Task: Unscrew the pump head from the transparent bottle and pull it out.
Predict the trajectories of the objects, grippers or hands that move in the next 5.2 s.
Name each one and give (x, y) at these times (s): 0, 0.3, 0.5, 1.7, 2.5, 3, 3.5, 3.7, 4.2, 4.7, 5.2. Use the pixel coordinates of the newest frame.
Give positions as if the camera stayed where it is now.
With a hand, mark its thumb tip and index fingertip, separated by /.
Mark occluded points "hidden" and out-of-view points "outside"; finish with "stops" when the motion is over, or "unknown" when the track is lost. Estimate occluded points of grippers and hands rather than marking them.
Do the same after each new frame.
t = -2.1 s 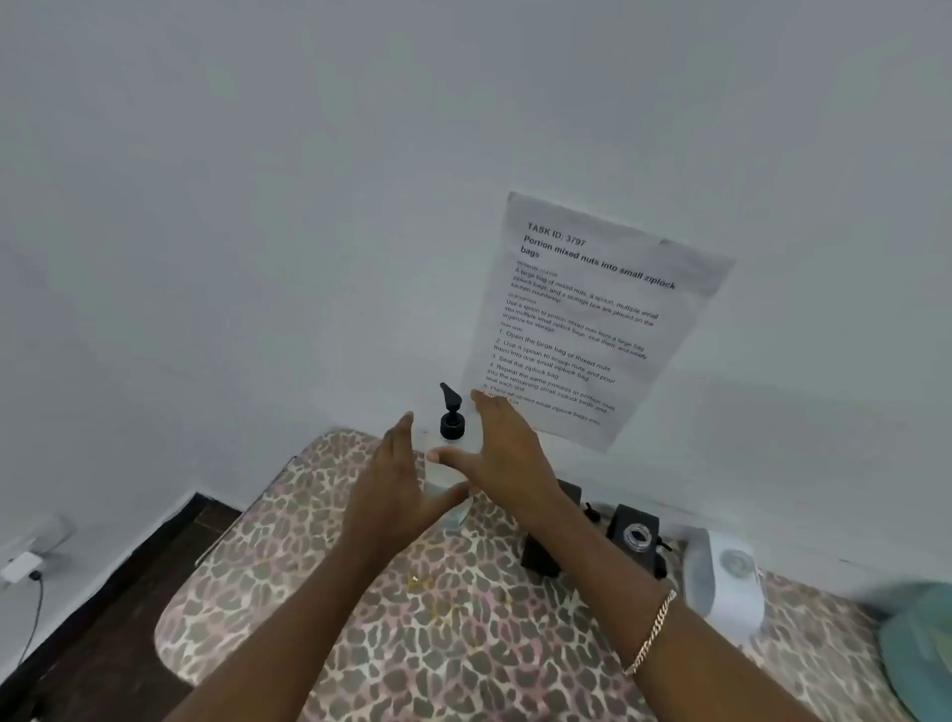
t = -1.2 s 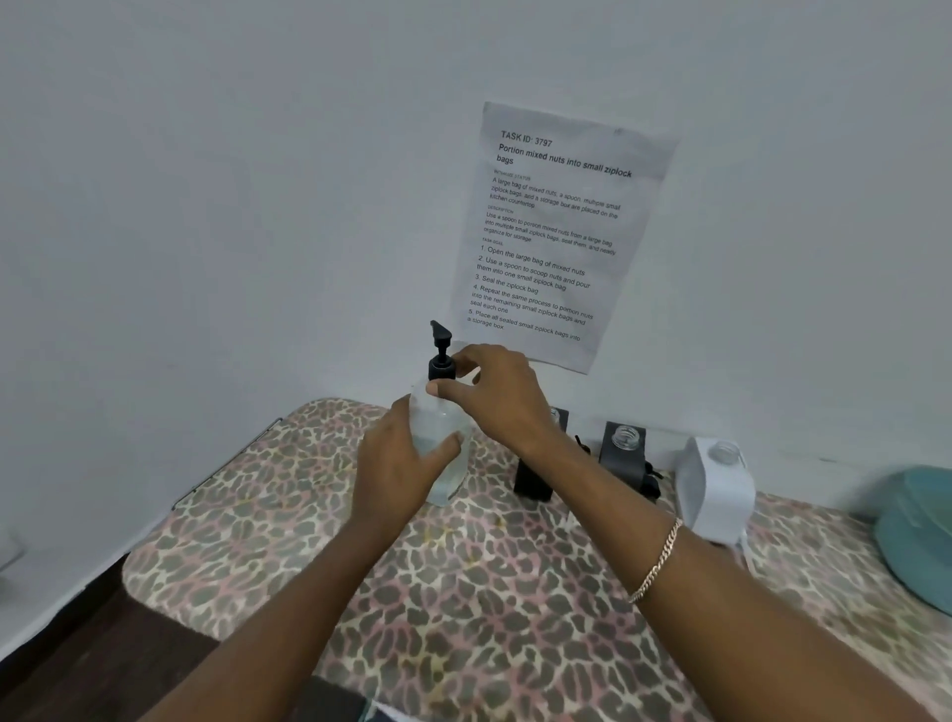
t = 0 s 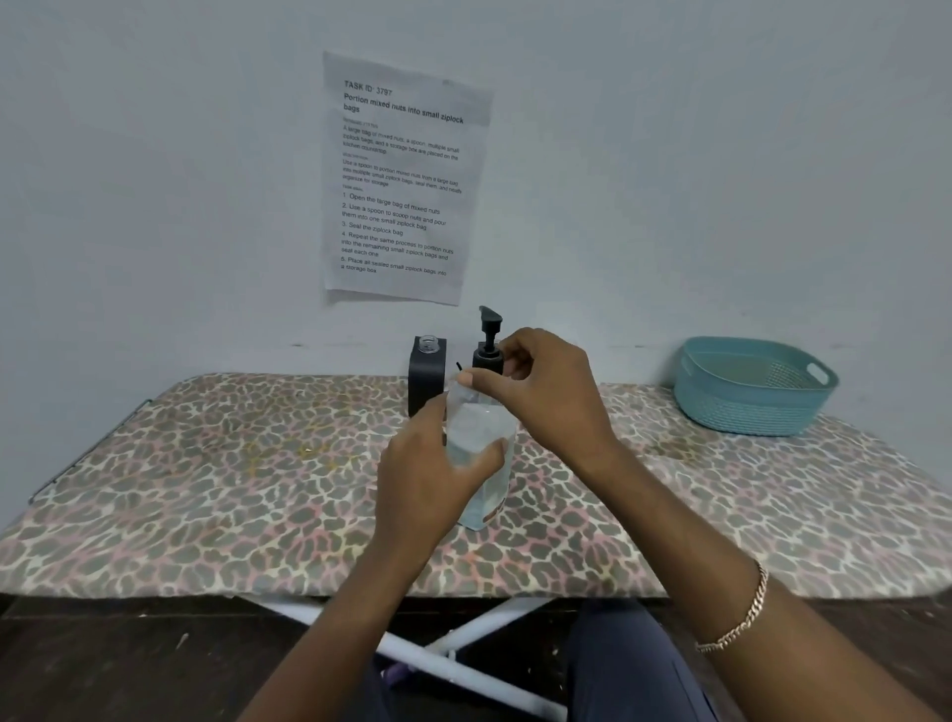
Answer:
black pump head with tube: (488, 350) (489, 349) (485, 348) (490, 349) (491, 349) (492, 348) (491, 350) (488, 347) (488, 350) (495, 338) (515, 271)
left hand: (501, 436)/(466, 393) (507, 441)/(465, 390) (502, 442)/(465, 389) (505, 444)/(464, 392) (506, 446)/(469, 391) (506, 446)/(474, 397) (505, 447)/(473, 405) (504, 449)/(476, 406) (504, 450)/(473, 399) (504, 450)/(470, 397) (527, 439)/(457, 368)
right hand: (464, 372)/(498, 368) (462, 364)/(506, 373) (465, 365)/(491, 364) (463, 361)/(484, 348) (493, 355)/(487, 333) (470, 362)/(491, 348) (455, 361)/(489, 343) (484, 361)/(478, 335) (492, 368)/(487, 337) (486, 358)/(494, 329) (516, 285)/(516, 249)

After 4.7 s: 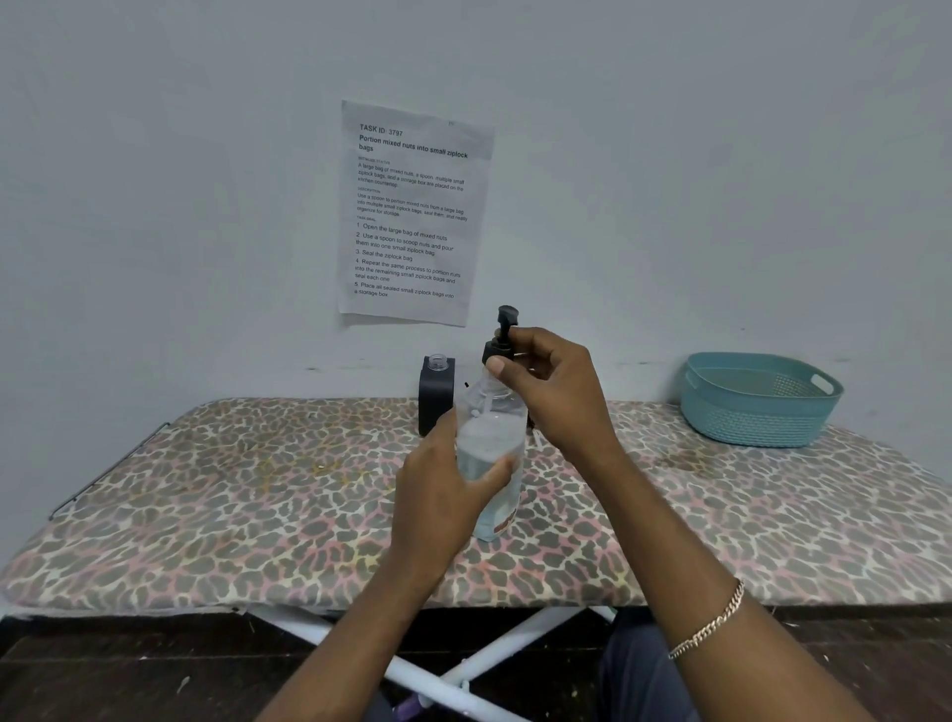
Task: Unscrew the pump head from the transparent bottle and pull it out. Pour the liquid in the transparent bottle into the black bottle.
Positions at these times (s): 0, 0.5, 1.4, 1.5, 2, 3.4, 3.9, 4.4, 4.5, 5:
transparent bottle: (491, 457) (494, 456) (487, 466) (487, 466) (487, 466) (487, 466) (487, 466) (493, 435) (489, 435) (396, 437)
black pump head with tube: (501, 345) (518, 281) (492, 104) (462, 120) (333, 303) (293, 444) stops
left hand: (513, 452)/(480, 402) (536, 434)/(466, 375) (467, 303)/(465, 292) (443, 321)/(438, 306) (338, 447)/(335, 447) (294, 481)/(286, 502) (462, 457)/(405, 414) (521, 447)/(466, 413) (514, 444)/(464, 418) (418, 440)/(379, 410)
right hand: (494, 363)/(500, 336) (520, 289)/(519, 257) (511, 75)/(496, 17) (474, 91)/(458, 47) (328, 300)/(342, 312) (304, 383)/(318, 375) (395, 280)/(403, 281) (501, 353)/(501, 372) (502, 364)/(501, 385) (448, 378)/(472, 400)

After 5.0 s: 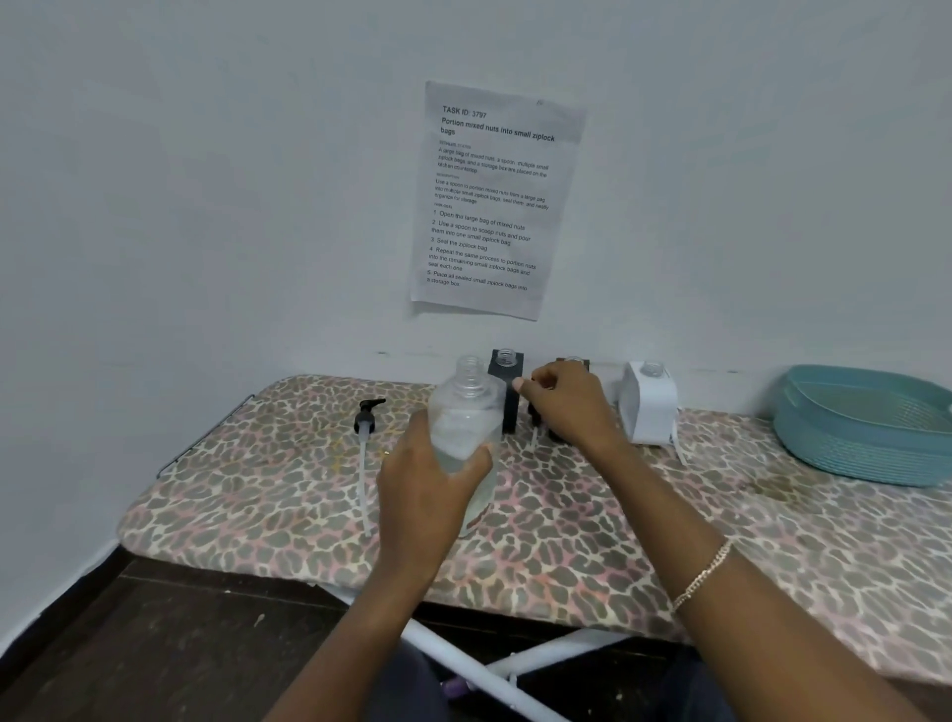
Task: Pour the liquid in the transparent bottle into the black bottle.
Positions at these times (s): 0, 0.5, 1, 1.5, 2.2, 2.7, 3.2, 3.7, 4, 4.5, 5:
transparent bottle: (464, 442) (429, 443) (435, 443) (467, 448) (514, 473) (509, 475) (497, 476) (490, 474) stops
black bottle: (506, 390) (502, 385) (502, 376) (590, 472) (617, 508) (612, 510) stops
left hand: (485, 445)/(447, 411) (453, 445)/(412, 414) (461, 451)/(411, 416) (489, 474)/(441, 421) (517, 509)/(491, 432) (506, 515)/(499, 432) (498, 504)/(507, 424) (495, 501)/(509, 420) (488, 497)/(509, 416) (486, 493)/(516, 413) (476, 490)/(518, 411)
right hand: (518, 379)/(541, 403) (471, 383)/(516, 386) (488, 382)/(515, 385) (579, 484)/(600, 465) (610, 521)/(633, 485) (596, 533)/(622, 483) (589, 537)/(615, 490) stops

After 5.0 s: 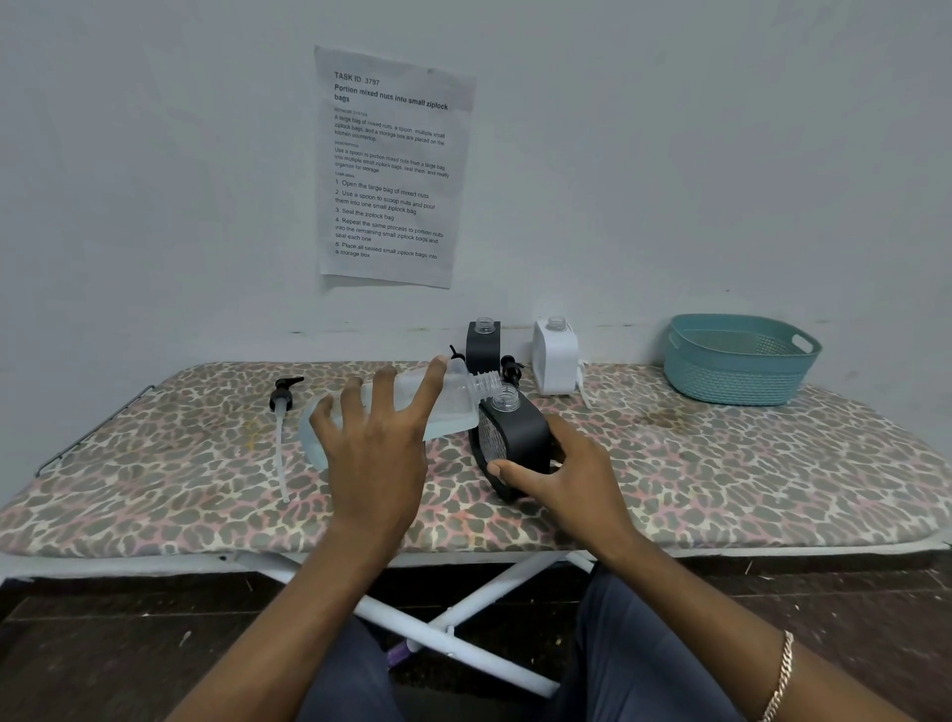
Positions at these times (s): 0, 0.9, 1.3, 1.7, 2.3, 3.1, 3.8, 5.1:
right hand: (495, 467)/(516, 420) (498, 466)/(516, 418) (498, 465)/(514, 421) (499, 465)/(519, 420) (511, 469)/(519, 421) stops

